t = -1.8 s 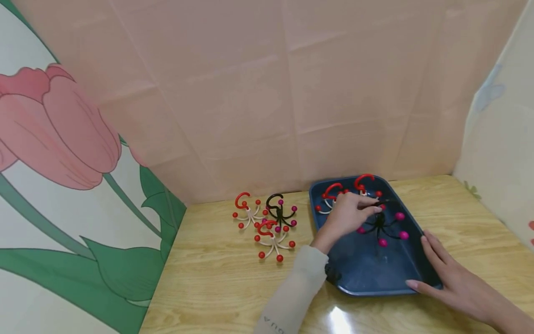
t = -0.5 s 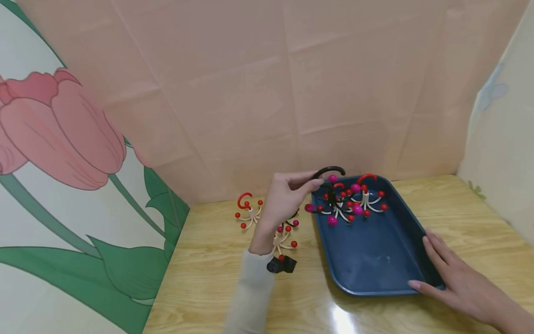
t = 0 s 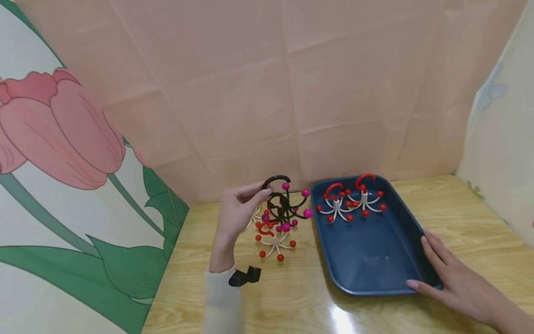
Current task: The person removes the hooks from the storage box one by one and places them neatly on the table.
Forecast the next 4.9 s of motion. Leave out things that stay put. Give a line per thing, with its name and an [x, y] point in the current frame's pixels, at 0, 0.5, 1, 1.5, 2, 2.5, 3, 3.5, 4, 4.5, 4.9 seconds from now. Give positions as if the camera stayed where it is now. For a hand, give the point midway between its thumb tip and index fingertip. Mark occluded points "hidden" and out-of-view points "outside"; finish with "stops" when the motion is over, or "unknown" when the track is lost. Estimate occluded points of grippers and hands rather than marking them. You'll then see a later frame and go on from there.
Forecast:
black multi-prong hook with magenta ball tips: [285, 205] [247, 215] [236, 226] [233, 232] [229, 231] [231, 234] stops
left hand: [280, 188] [240, 202] [232, 215] [230, 221] [226, 222] [230, 225] [233, 228] [233, 228] [238, 210] [273, 191] [309, 184]

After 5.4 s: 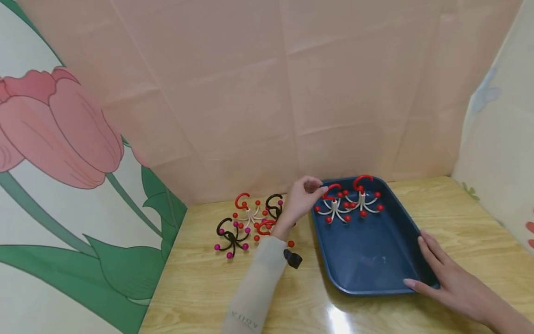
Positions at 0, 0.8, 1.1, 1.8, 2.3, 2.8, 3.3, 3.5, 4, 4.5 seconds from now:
white multi-prong hook with red hanger and tips: [335, 206] [335, 206] [335, 206] [335, 206] [334, 203] [332, 196] [324, 201] [316, 205] [293, 227] [270, 244]
left hand: [334, 187] [338, 189] [339, 189] [341, 191] [340, 188] [338, 179] [331, 181] [321, 186] [295, 207] [267, 226]

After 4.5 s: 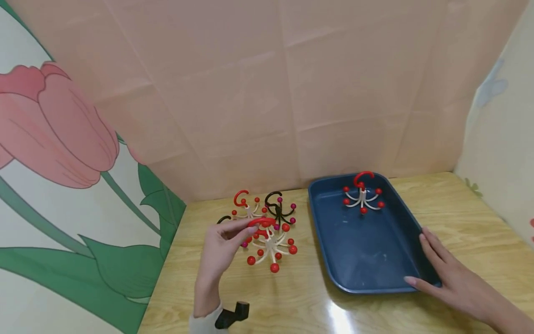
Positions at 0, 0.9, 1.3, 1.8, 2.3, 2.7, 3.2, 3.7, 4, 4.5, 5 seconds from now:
white multi-prong hook with red hanger and tips: [270, 244] [254, 269] stops
left hand: [266, 225] [252, 253] [255, 253] [255, 254] [254, 253] [265, 238] [320, 202] [350, 175] [361, 174] [370, 184] [373, 182]

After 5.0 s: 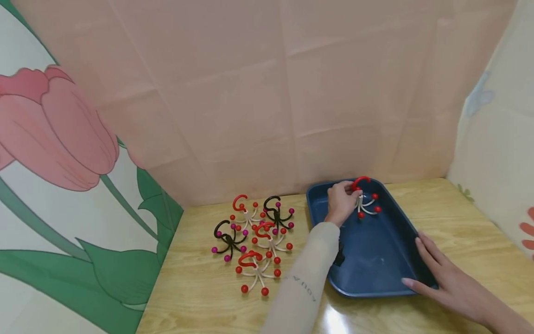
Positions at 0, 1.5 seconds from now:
white multi-prong hook with red hanger and tips: [359, 201] [340, 174]
left hand: [370, 187] [354, 151]

